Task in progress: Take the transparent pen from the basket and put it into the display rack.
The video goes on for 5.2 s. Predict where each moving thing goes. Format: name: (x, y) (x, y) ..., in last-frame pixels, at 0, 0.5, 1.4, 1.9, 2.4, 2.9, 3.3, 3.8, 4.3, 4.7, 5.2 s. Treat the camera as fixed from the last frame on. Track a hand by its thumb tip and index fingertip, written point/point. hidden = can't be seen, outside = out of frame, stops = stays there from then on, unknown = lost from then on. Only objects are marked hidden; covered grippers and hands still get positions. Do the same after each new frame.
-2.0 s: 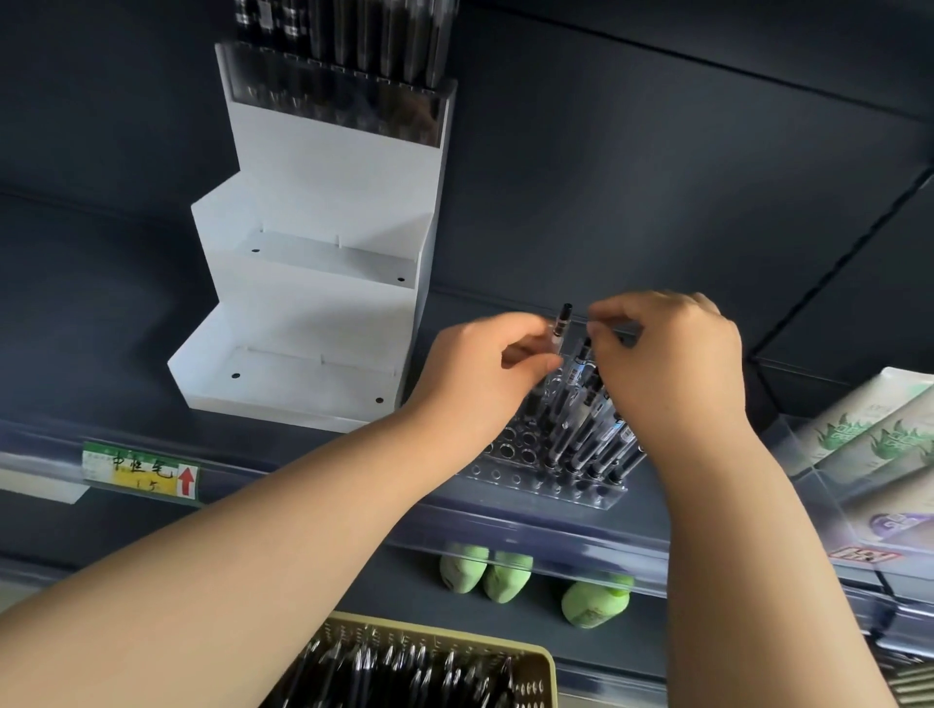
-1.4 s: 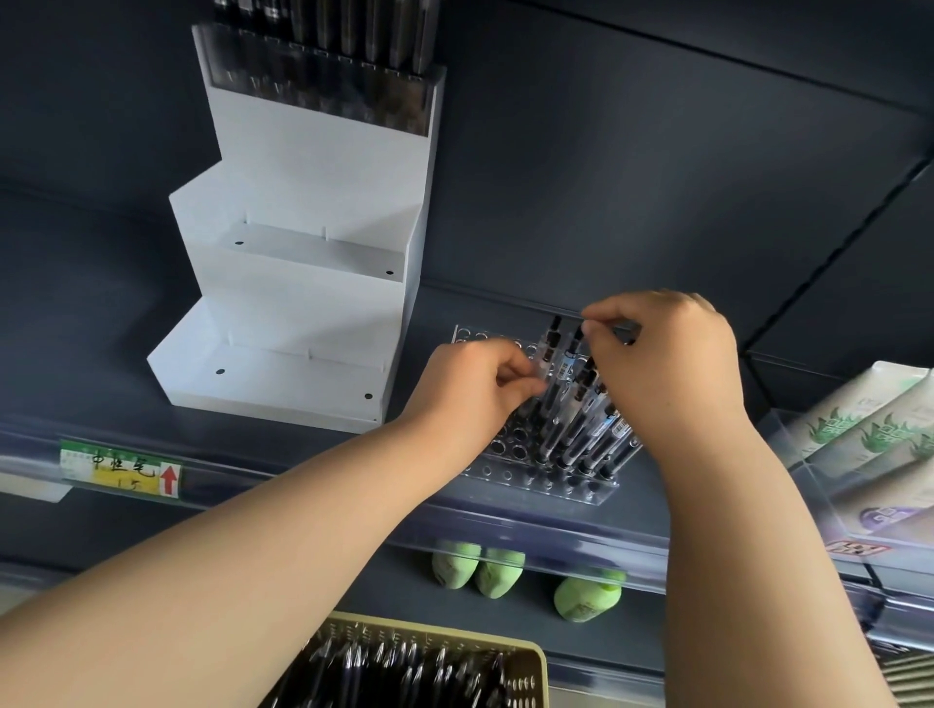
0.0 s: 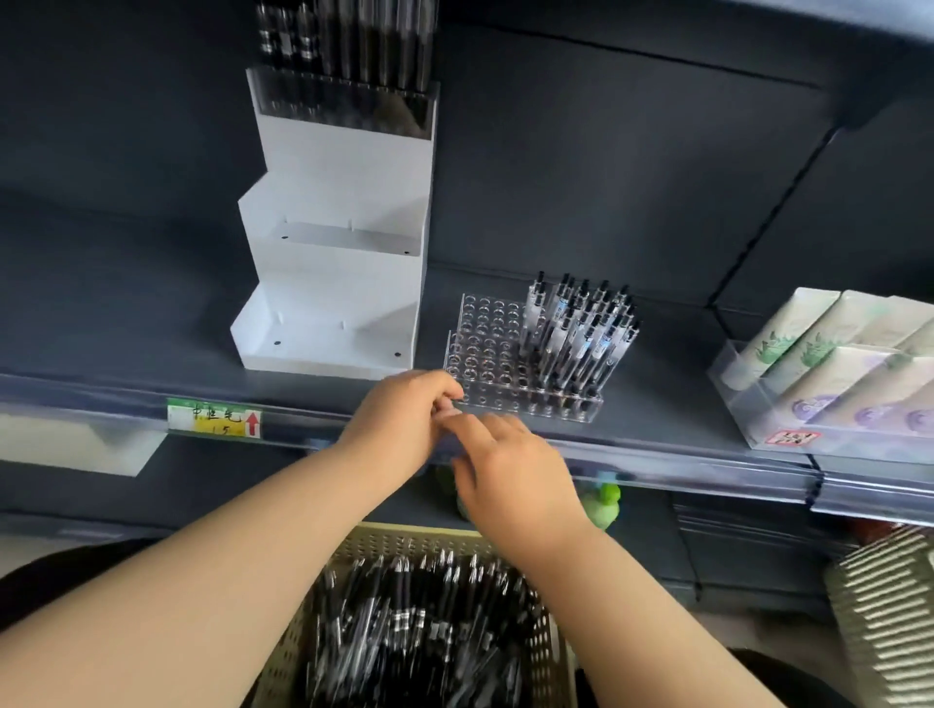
transparent pen with black clicker: hidden hidden hidden (435, 515) (498, 324) (512, 289) (508, 301) (519, 301) (524, 306) (524, 296) (532, 309)
transparent pen with black clicker: hidden hidden (464, 600) (484, 503) (545, 262) (549, 299) (545, 309) (534, 308) (537, 313) (536, 312) (546, 319)
left hand: (442, 415)/(460, 397) (345, 632)/(366, 628) (346, 641)/(395, 626) (449, 506)/(449, 491) (509, 319)/(507, 299) (523, 276)/(518, 259) (519, 287)/(516, 269) (528, 289)/(525, 269) (537, 296)/(533, 276) (533, 290)/(528, 269) (542, 301)/(538, 273)
right hand: (462, 452)/(445, 414) (508, 634)/(500, 617) (468, 603)/(464, 588) (489, 477)/(488, 503) (570, 225)/(566, 239) (553, 259)/(549, 255) (542, 275)/(543, 265) (540, 284)/(537, 277) (540, 282)/(543, 279) stops

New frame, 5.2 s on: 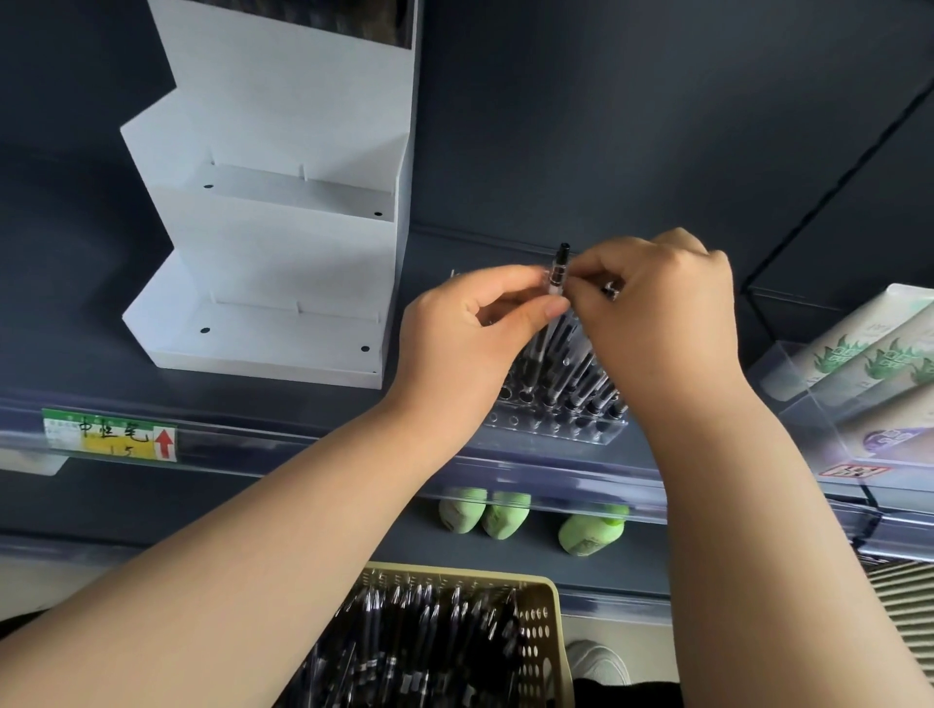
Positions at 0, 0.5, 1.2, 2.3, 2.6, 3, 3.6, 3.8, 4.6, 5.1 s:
transparent pen with black clicker: (549, 311) (558, 351) (550, 360) (550, 360) (550, 360) (550, 360) hidden hidden hidden hidden
transparent pen with black clicker: (566, 324) (564, 296) hidden hidden hidden hidden hidden hidden hidden hidden
transparent pen with blue label: hidden hidden hidden hidden hidden (363, 630) (442, 255) (483, 252) (487, 267) (489, 268)
transparent pen with black clicker: hidden hidden hidden hidden (464, 646) (505, 603) (609, 258) (560, 249) (533, 286) (524, 290)
left hand: (563, 300)/(562, 261) (574, 346)/(564, 333) (415, 483)/(427, 458) (265, 677)/(312, 659) (267, 675)/(316, 653) (337, 624)/(381, 573) (449, 279)/(463, 248) (487, 256)/(493, 230) (495, 282)/(498, 264) (497, 281)/(500, 265)
right hand: (569, 270)/(561, 273) (582, 242)/(581, 275) (460, 519)/(454, 507) (502, 704)/(473, 659) (470, 658)/(472, 635) (494, 591)/(494, 626) (649, 205)/(639, 202) (569, 193)/(581, 180) (550, 243)/(546, 228) (546, 244)/(532, 252)

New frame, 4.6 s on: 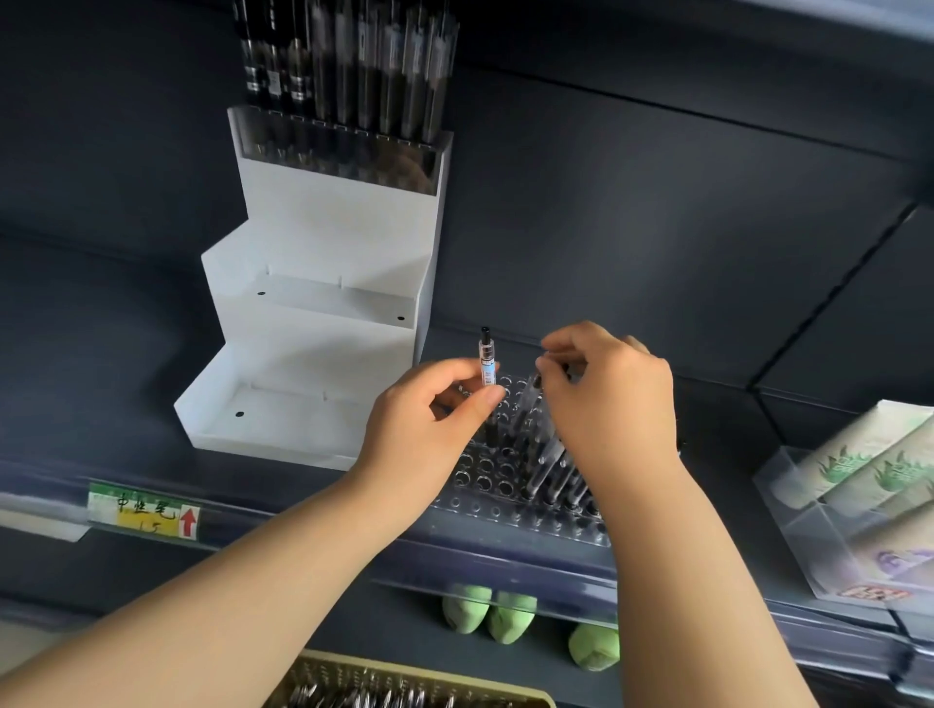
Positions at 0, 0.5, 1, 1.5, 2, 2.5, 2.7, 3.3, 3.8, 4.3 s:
transparent pen with blue label: (489, 380) (491, 379) (521, 411) stops
left hand: (497, 389)/(500, 375) (500, 388)/(502, 374) (526, 418)/(519, 404) (530, 420)/(528, 415) (483, 475)/(488, 452) outside/(393, 685) outside outside outside (358, 683)/(366, 665)
right hand: (548, 355)/(545, 342) (544, 357)/(532, 362) (555, 355)/(538, 349) (557, 366)/(541, 362) (543, 450)/(532, 432) outside outside outside outside outside

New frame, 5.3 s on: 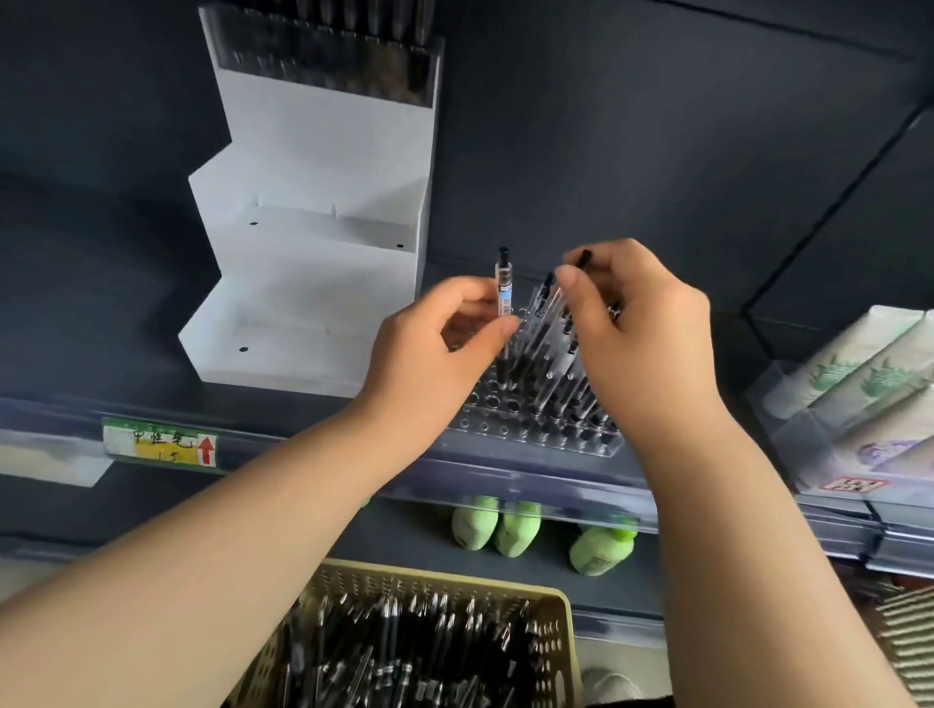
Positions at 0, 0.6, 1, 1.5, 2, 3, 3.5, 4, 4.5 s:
transparent pen with blue label: (505, 311) (509, 319) (520, 324) (535, 363) (530, 356) (530, 356) (530, 356) (530, 356) hidden
transparent pen with black clicker: (552, 308) (534, 330) (541, 331) (550, 324) hidden hidden hidden hidden hidden
transparent pen with black clicker: hidden hidden hidden hidden hidden hidden hidden (371, 611) (431, 493)
transparent pen with black clicker: hidden hidden hidden hidden hidden hidden hidden (468, 628) (563, 442)
left hand: (514, 322)/(514, 291) (519, 331)/(515, 301) (530, 334)/(531, 302) (541, 379)/(532, 362) (472, 429)/(484, 397) (289, 697)/(328, 663) (298, 683)/(340, 665) (339, 626)/(378, 575) (446, 481)/(444, 458)
right hand: (564, 263)/(560, 262) (548, 300)/(551, 281) (558, 297)/(551, 288) (577, 293)/(570, 286) (506, 458)/(494, 432) outside/(464, 688) outside/(440, 680) (453, 633)/(462, 614) (552, 423)/(563, 428)

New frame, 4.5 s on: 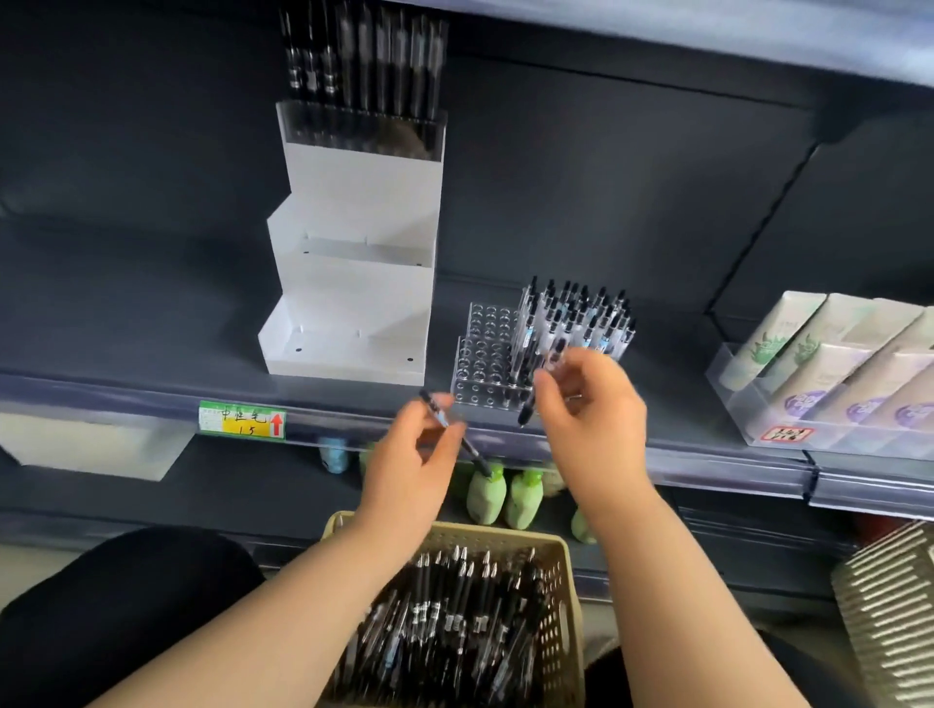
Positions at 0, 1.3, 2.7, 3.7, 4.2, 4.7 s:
transparent pen with black clicker: (454, 431) (464, 288) (467, 289) (494, 303) (509, 319) (506, 312)
transparent pen with black clicker: (543, 381) (511, 286) (510, 288) (506, 292) (506, 292) hidden
left hand: (464, 423)/(462, 404) (472, 290)/(475, 263) (475, 292)/(473, 263) (499, 311)/(496, 293) (512, 322)/(509, 323) (482, 342)/(491, 332)
right hand: (536, 373)/(542, 371) (513, 265)/(517, 256) (526, 262)/(523, 241) (527, 278)/(515, 265) (532, 284)/(524, 261) (508, 324)/(497, 302)

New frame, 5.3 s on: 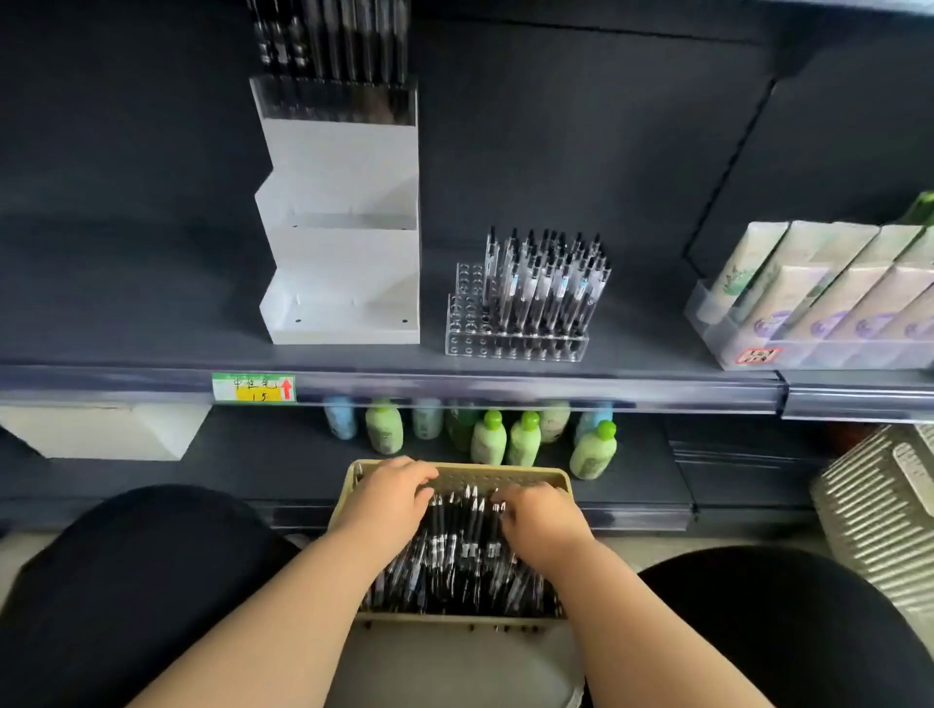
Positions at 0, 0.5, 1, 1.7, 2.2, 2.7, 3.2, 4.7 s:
transparent pen with black clicker: hidden hidden hidden (406, 510) (404, 496) (416, 474) (427, 404) (468, 253)
transparent pen with black clicker: hidden hidden hidden hidden hidden hidden (512, 398) (488, 260)
left hand: (432, 483)/(439, 467) (383, 567)/(401, 556) (417, 572)/(398, 561) (407, 501)/(402, 498) (399, 482)/(396, 488) (408, 458)/(407, 462) (416, 391)/(419, 376) (472, 243)/(469, 222)
right hand: (507, 509)/(490, 494) (530, 559)/(504, 546) (519, 569)/(499, 541) (533, 563)/(517, 539) (541, 565)/(516, 534) (543, 554)/(516, 524) (504, 390)/(511, 413) (494, 243)/(494, 222)

